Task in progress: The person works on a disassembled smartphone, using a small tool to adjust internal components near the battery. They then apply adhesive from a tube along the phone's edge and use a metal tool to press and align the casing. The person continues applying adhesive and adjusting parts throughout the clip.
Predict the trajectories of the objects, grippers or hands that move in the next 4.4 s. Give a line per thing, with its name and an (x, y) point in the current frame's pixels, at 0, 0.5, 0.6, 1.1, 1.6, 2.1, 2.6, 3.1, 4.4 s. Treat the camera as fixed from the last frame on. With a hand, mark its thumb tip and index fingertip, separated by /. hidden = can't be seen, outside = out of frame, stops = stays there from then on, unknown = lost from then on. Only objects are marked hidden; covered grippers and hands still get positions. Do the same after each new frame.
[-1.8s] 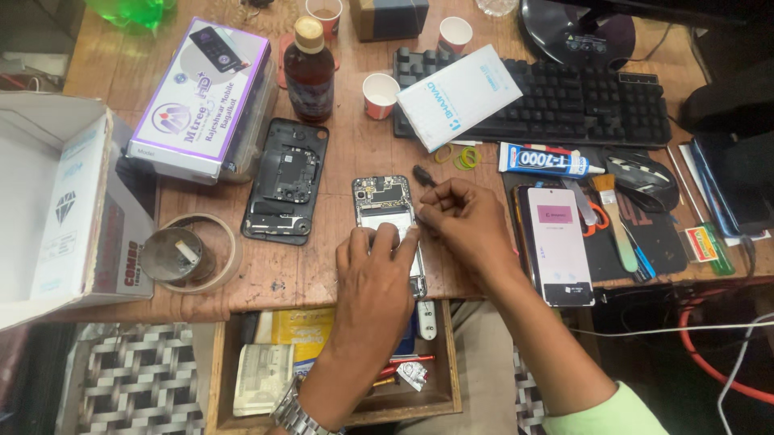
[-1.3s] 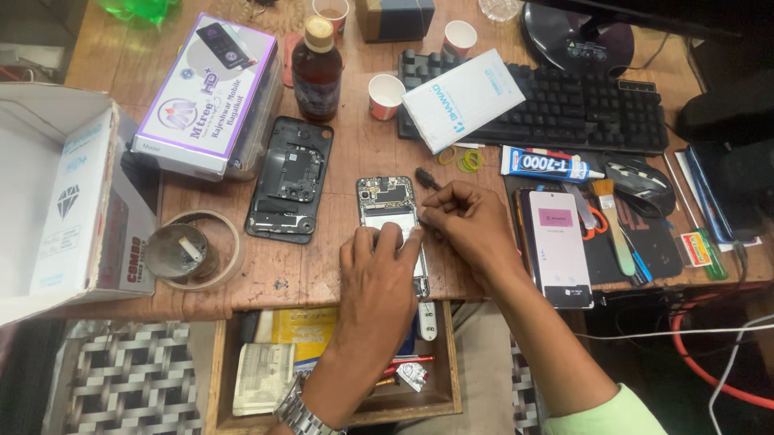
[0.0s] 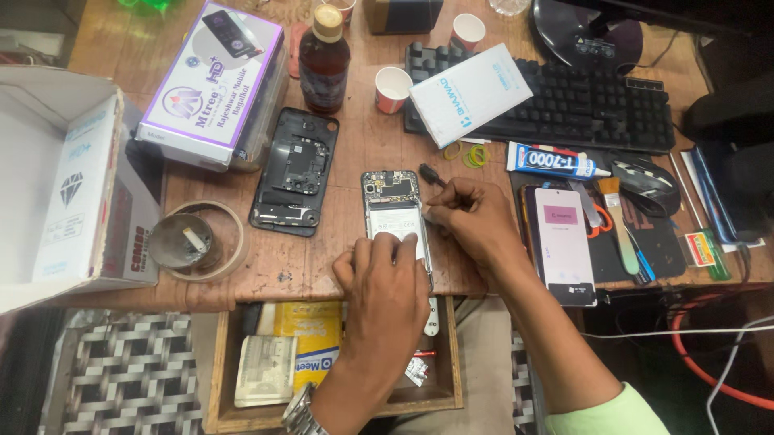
left hand: (421, 265)/(413, 236) (428, 268)/(425, 243) (428, 267)/(425, 247) (432, 277)/(431, 253) (437, 290)/(428, 253) (436, 290)/(429, 259) (436, 293)/(430, 263) (437, 297)/(429, 273) (434, 299)/(424, 271)
right hand: (427, 212)/(432, 212) (429, 215)/(430, 213) (430, 215)/(431, 214) (430, 218)/(431, 216) (430, 223)/(431, 220) (433, 228)/(435, 229) (433, 240)/(436, 243) (433, 251)/(439, 258) (433, 273)/(435, 275)

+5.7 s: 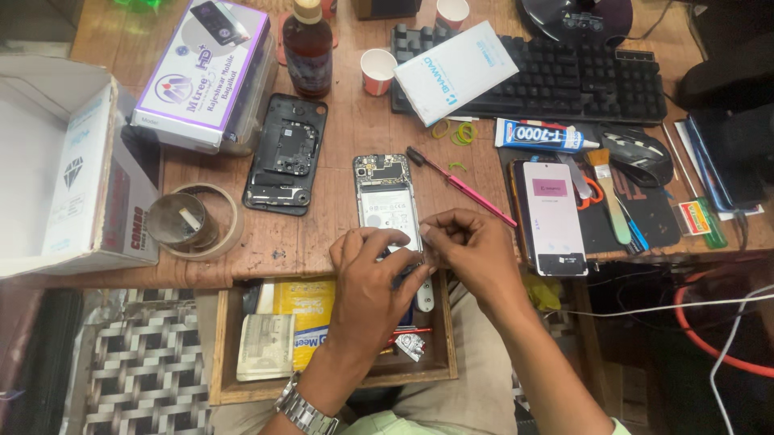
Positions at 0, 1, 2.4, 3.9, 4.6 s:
left hand: (428, 271)/(419, 261) (389, 232)/(408, 206) (402, 244)/(413, 210) (389, 241)/(416, 209) (386, 241)/(417, 208)
right hand: (424, 230)/(423, 230) (430, 258)/(414, 231) (448, 262)/(433, 238) (437, 286)/(415, 256) (419, 281)/(418, 263)

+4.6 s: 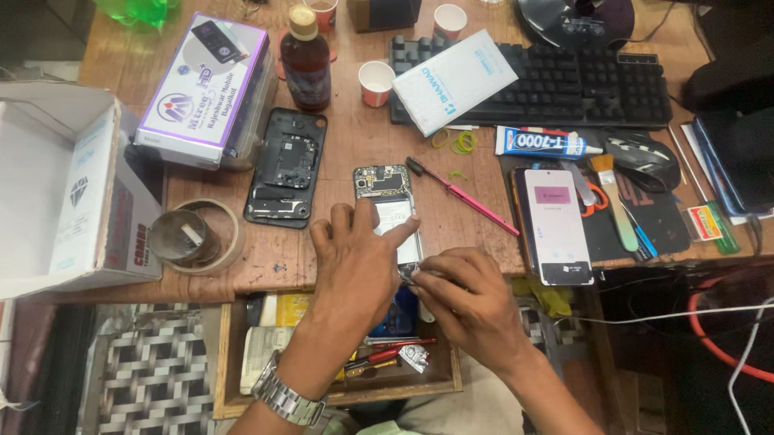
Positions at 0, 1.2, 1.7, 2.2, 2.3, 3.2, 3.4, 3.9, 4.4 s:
left hand: (386, 255)/(416, 221) (415, 239)/(414, 225) (414, 242)/(412, 224) (415, 243)/(413, 223) (413, 242)/(409, 214) (414, 247)/(388, 192) (415, 248)/(388, 192) (414, 250)/(386, 188) (411, 258)/(387, 189)
right hand: (419, 294)/(417, 276) (427, 297)/(426, 285) (441, 298)/(432, 275) (436, 267)/(426, 243) (445, 281)/(425, 246) (455, 288)/(429, 249) (455, 290)/(426, 253) (454, 266)/(441, 248) (434, 293)/(431, 271)

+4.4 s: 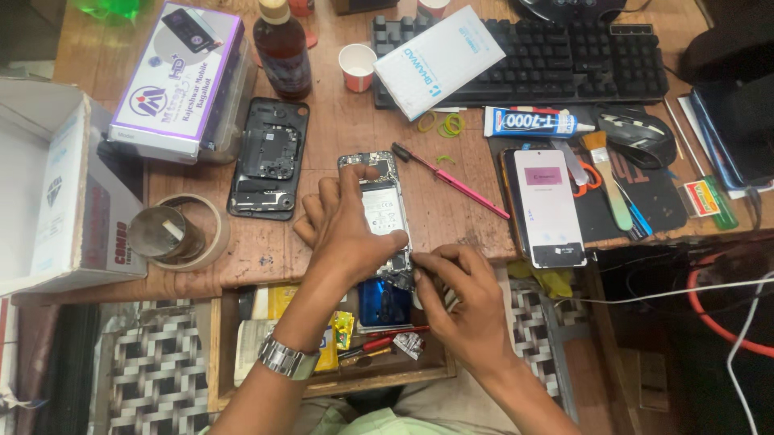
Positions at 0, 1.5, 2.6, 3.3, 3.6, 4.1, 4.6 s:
blue and white T-7000 glue tube: (530, 122) (530, 122) (530, 122) (528, 120) (585, 106) (581, 275) (429, 355)
small white glue cap: (588, 128) (588, 128) (588, 128) (584, 128) (655, 111) (627, 214) (401, 292)
left hand: (400, 244)/(372, 175) (403, 245)/(369, 174) (399, 246)/(368, 176) (398, 244)/(354, 166) (398, 240)/(352, 167) (386, 229)/(376, 199) (399, 301)/(411, 294)
right hand: (422, 278)/(418, 256) (413, 247)/(411, 243) (513, 260)/(513, 243) (554, 143)/(559, 113) (605, 121)/(625, 98) (589, 273)/(636, 242) (430, 377)/(434, 331)

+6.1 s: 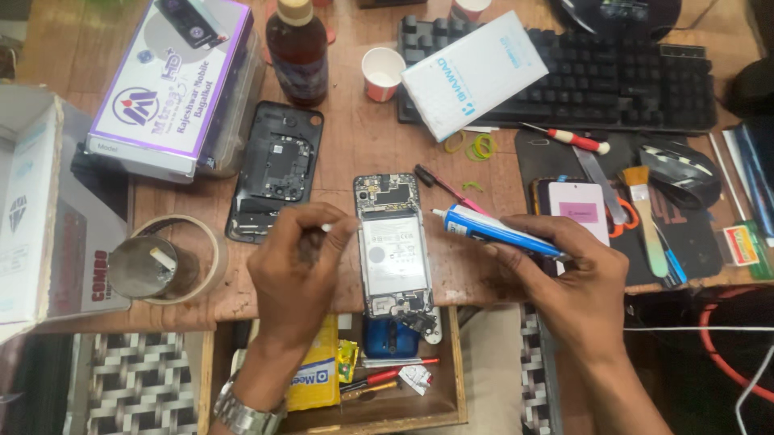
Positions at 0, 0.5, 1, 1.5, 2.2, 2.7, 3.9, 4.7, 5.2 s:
blue and white T-7000 glue tube: (498, 232) (485, 225) (484, 222) (481, 220) (480, 221) (483, 221) (483, 232) stops
small white glue cap: (327, 227) (341, 239) stops
left hand: (352, 222)/(333, 220) (368, 236)/(349, 232) stops
right hand: (498, 252)/(508, 224) (493, 239)/(500, 215) (492, 237)/(501, 212) (491, 237)/(498, 208) (489, 236)/(495, 210) (492, 234)/(499, 209) (495, 246)/(503, 222) stops

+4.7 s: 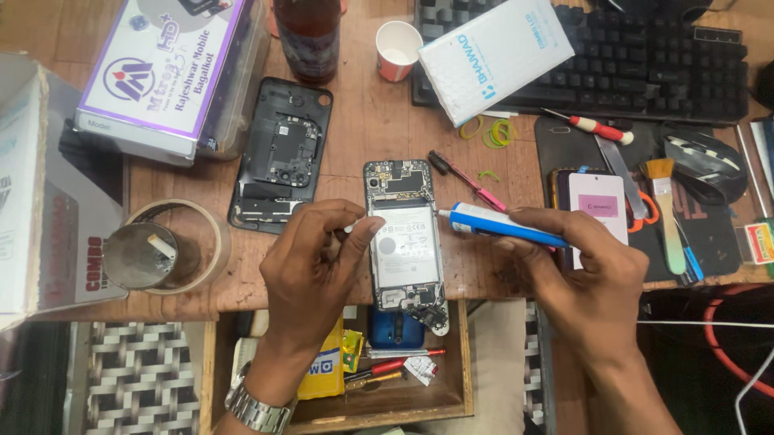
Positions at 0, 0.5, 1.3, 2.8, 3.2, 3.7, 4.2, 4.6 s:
blue and white T-7000 glue tube: (504, 226) (505, 227) (526, 235) (507, 268) stops
right hand: (510, 240)/(518, 215) (510, 239)/(520, 217) (528, 254)/(540, 226) (514, 283)/(523, 256) (510, 284)/(520, 258) stops

